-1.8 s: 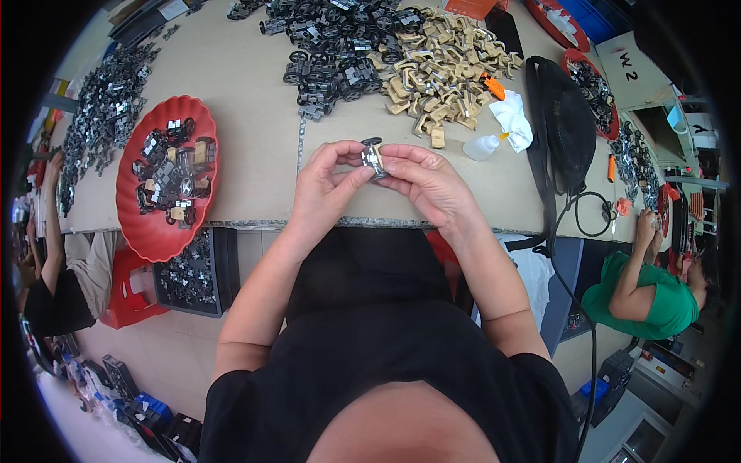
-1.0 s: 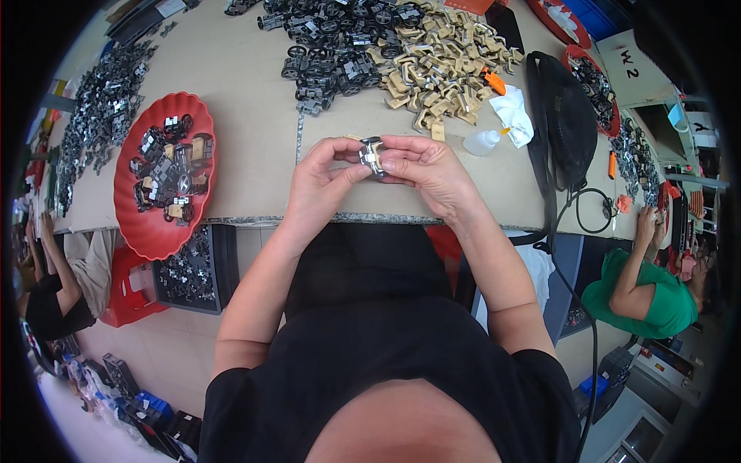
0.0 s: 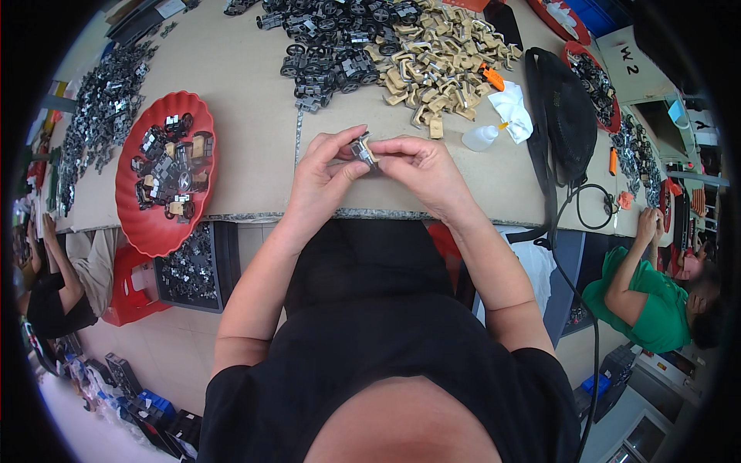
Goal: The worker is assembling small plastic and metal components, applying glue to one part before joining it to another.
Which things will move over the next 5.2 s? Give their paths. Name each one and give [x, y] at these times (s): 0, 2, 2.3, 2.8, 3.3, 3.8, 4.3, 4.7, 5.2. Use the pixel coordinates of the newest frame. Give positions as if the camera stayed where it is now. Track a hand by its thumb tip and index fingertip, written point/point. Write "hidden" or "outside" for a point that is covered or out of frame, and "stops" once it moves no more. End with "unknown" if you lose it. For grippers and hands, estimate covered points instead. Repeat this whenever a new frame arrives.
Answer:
black toy motorcycle with tan part fitted: [364, 152] [375, 161] [381, 151] [381, 155] [379, 160] [377, 157] [380, 159] [266, 138] hidden
left hand: [364, 168]/[363, 129] [355, 176]/[365, 164] [371, 167]/[365, 130] [374, 165]/[366, 137] [375, 171]/[368, 141] [373, 168]/[361, 139] [380, 171]/[374, 147] [264, 154]/[245, 131] [367, 144]/[371, 112]
right hand: [374, 170]/[372, 145] [391, 162]/[384, 135] [386, 162]/[382, 131] [385, 168]/[380, 135] [383, 171]/[379, 139] [386, 166]/[385, 134] [387, 171]/[380, 141] [397, 162]/[401, 130] [470, 154]/[482, 147]

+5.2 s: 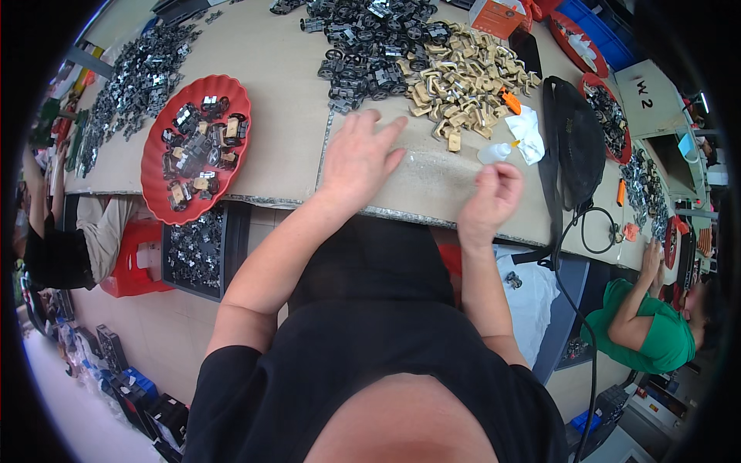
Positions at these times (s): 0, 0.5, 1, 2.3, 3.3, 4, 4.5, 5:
white glue bottle with yellow nozzle: [494, 154] [505, 153] [475, 155] [447, 163] [446, 164] [448, 164] [448, 163] [462, 160]
tan and silver plastic part: [388, 138] [394, 135] [389, 148] [398, 150] stops
left hand: [390, 149]/[398, 120] [387, 140]/[392, 123] [385, 149]/[393, 136] stops
right hand: [484, 169]/[496, 164] [488, 155]/[500, 146] [475, 158]/[476, 133] [440, 164]/[450, 153] [435, 165]/[448, 154] [436, 165]/[450, 155] [436, 164]/[451, 154] [454, 159]/[465, 150]

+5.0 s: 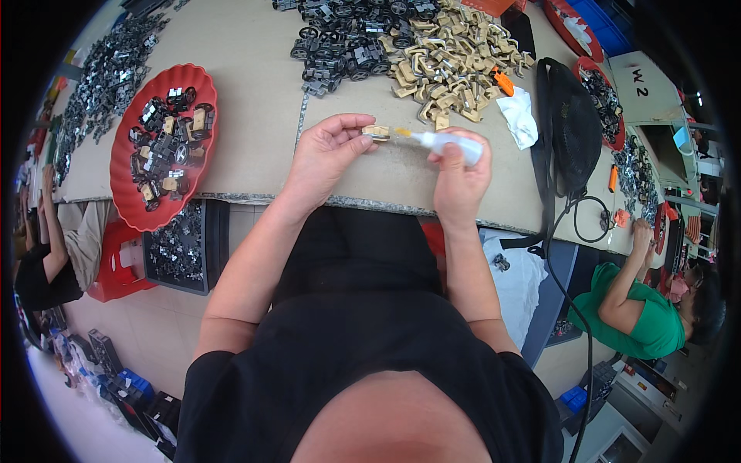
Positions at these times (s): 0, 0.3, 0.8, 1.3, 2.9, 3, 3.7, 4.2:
white glue bottle with yellow nozzle: [452, 146] [484, 135] stops
tan and silver plastic part: [376, 132] [377, 133] [413, 149] [413, 144] [416, 153] [415, 146] [425, 139] [399, 140]
black toy motorcycle body: hidden hidden hidden hidden [317, 81] [350, 98] [378, 128] [388, 149]
left hand: [369, 138]/[373, 122] [370, 138]/[373, 123] [398, 151]/[407, 132] [378, 129]/[378, 110] [325, 93]/[316, 59] [346, 126]/[356, 99] [380, 149]/[382, 114] [383, 160]/[383, 134]
right hand: [442, 144]/[454, 134] [475, 135]/[494, 124] [458, 156]/[450, 139] [437, 143]/[404, 139] [440, 154]/[410, 145] [438, 143]/[410, 138] [442, 143]/[427, 131] [406, 153]/[408, 127]

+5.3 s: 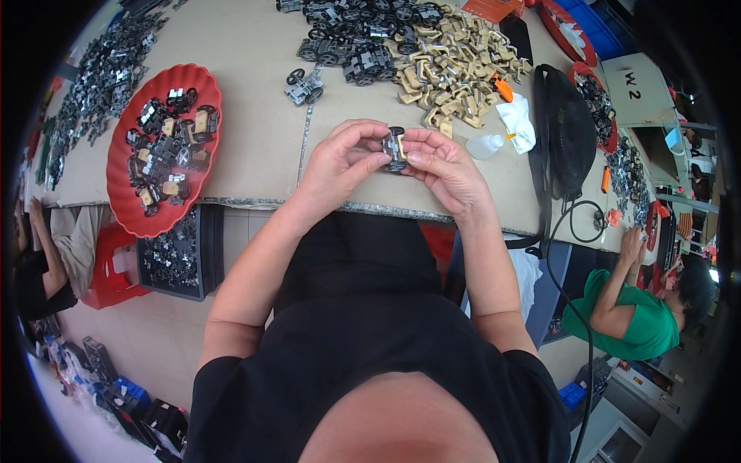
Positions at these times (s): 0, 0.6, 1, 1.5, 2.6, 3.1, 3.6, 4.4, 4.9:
tan and silver plastic part: [401, 148] [396, 148] [393, 148] [390, 147] [385, 159] [386, 164] [388, 161] [391, 147] [392, 149]
black toy motorcycle body: [393, 149] [389, 150] [387, 151] [385, 148] [384, 164] [384, 169] [387, 165] [388, 157] [390, 146]
left hand: [383, 157]/[388, 132] [381, 156]/[386, 133] [378, 158]/[384, 134] [377, 158]/[380, 135] [373, 171]/[379, 150] [373, 173]/[378, 159] [376, 172]/[381, 154] [367, 165]/[376, 151] [377, 158]/[378, 131]
right hand: [412, 153]/[404, 134] [404, 154]/[402, 135] [401, 152]/[396, 139] [398, 154]/[395, 137] [393, 178]/[388, 155] [391, 182]/[395, 161] [394, 178]/[397, 157] [399, 167]/[401, 134] [395, 155]/[392, 132]

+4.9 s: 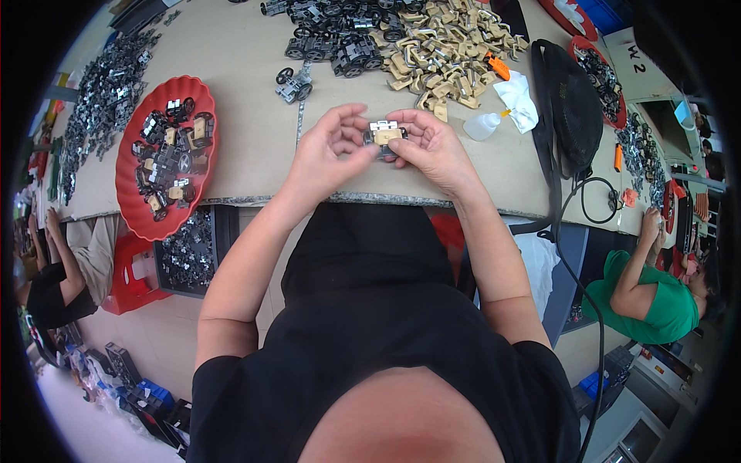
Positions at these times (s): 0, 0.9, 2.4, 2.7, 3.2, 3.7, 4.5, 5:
white glue bottle with yellow nozzle: [482, 125] [482, 125] [482, 125] [482, 125] [488, 126] [443, 124] [430, 130] [428, 130]
tan and silver plastic part: [440, 113] [440, 113] [440, 113] [440, 113] [432, 120] [368, 130] stops
left hand: [372, 147]/[370, 121] [378, 151]/[373, 125] [191, 139]/[174, 131] [360, 122]/[359, 99] [418, 138]/[422, 123] [373, 138]/[367, 119] stops
right hand: [390, 143]/[386, 120] [387, 150]/[384, 123] [411, 150]/[406, 132] [509, 133]/[522, 126] [485, 128]/[494, 113] [449, 125]/[443, 106] [430, 132]/[436, 115] [424, 133]/[432, 117]

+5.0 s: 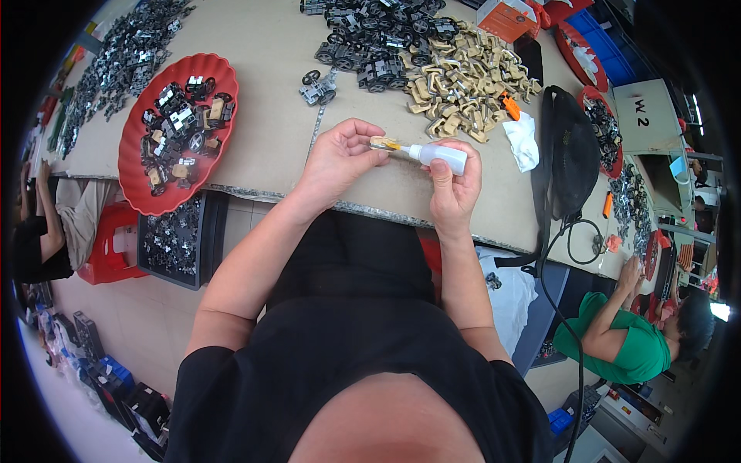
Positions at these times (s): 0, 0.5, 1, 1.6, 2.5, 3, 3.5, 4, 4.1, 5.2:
white glue bottle with yellow nozzle: [440, 157] [439, 158] [439, 157] [440, 158] [439, 160] [491, 149] [490, 156] stops
tan and silver plastic part: [383, 142] [383, 143] [384, 144] [384, 145] [380, 142] [386, 144] [421, 166] [426, 170] [426, 170] [404, 144]
black toy motorcycle body: [317, 89] [317, 89] [317, 89] [317, 89] [317, 89] [317, 89] [317, 89] [317, 89] [317, 89] [367, 148]
left hand: [385, 153]/[383, 135] [385, 153]/[382, 134] [384, 154]/[382, 137] [385, 155]/[383, 137] [382, 151]/[379, 134] [382, 155]/[382, 135] [412, 175]/[420, 153] [415, 178]/[424, 158] [416, 179]/[424, 157] [355, 139]/[354, 128]
right hand: [434, 158]/[443, 145] [432, 161]/[442, 146] [430, 160]/[441, 147] [429, 161]/[443, 147] [429, 161]/[442, 149] [479, 151]/[502, 141] [490, 170]/[498, 160] [449, 177]/[409, 157] [450, 178]/[409, 159] [422, 146]/[398, 140]

